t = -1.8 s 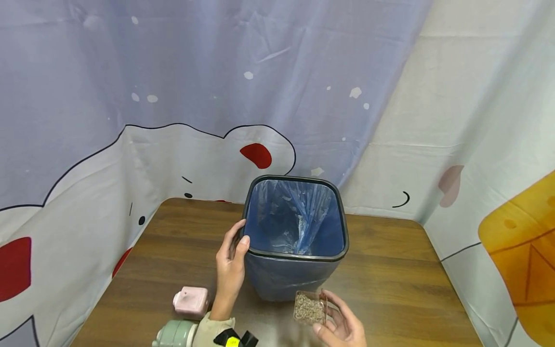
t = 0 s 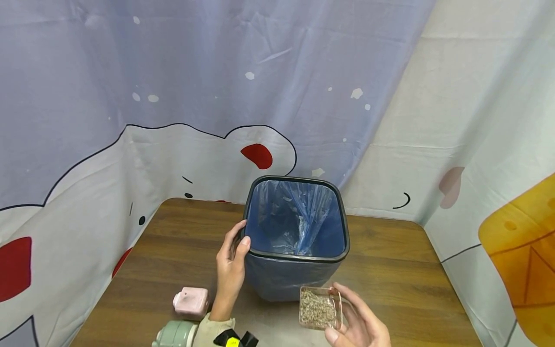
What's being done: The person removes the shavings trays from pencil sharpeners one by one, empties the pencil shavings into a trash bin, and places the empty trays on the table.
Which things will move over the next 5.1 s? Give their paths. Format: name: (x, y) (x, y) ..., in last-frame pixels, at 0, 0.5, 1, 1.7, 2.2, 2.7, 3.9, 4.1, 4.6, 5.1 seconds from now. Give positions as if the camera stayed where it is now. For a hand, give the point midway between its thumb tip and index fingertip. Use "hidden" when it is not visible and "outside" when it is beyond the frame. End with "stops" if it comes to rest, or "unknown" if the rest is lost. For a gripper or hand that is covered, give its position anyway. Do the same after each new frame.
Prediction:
clear plastic shavings tray: (320, 308) (325, 309) (320, 301) (322, 269) (320, 253) (313, 237) (310, 227) (310, 227) (309, 228) (304, 228)
right hand: (331, 305) (334, 306) (330, 300) (329, 267) (327, 250) (320, 235) (311, 224) (310, 224) (304, 227) (299, 229)

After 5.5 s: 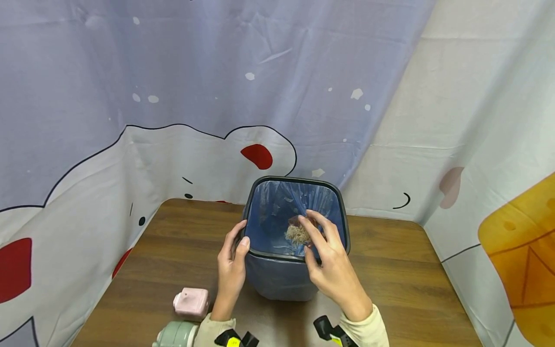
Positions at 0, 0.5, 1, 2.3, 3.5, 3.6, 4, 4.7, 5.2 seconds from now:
clear plastic shavings tray: (303, 229) (302, 229) (301, 229) (301, 231) (311, 228) (312, 229) (312, 231) (310, 241) (314, 253)
right hand: (300, 230) (298, 232) (297, 237) (302, 235) (317, 228) (318, 228) (318, 230) (317, 242) (321, 252)

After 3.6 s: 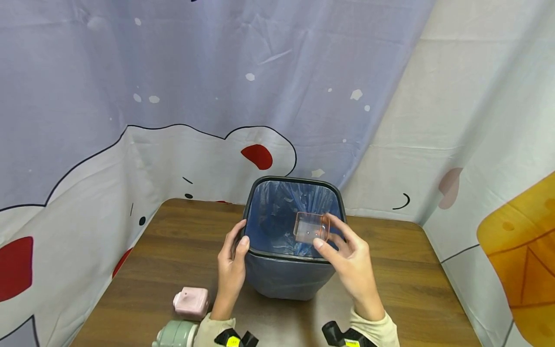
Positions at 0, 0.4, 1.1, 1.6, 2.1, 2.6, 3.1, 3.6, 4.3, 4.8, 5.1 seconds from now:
clear plastic shavings tray: (311, 228) (311, 230) (310, 240) (313, 252) (311, 265) (312, 270) (311, 278) (311, 290) (306, 300) (300, 307) (297, 312)
right hand: (317, 227) (318, 229) (317, 241) (320, 251) (320, 266) (320, 271) (319, 278) (319, 289) (312, 298) (305, 304) (303, 306)

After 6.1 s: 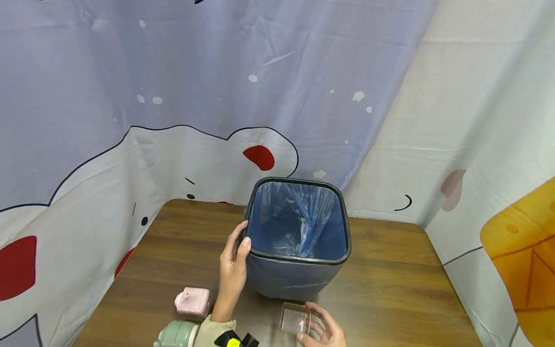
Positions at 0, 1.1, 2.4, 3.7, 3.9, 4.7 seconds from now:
clear plastic shavings tray: (295, 319) (291, 323) (258, 317) (230, 315) (229, 315) (224, 311)
right hand: (300, 315) (296, 317) (263, 312) (233, 309) (229, 309) (222, 306)

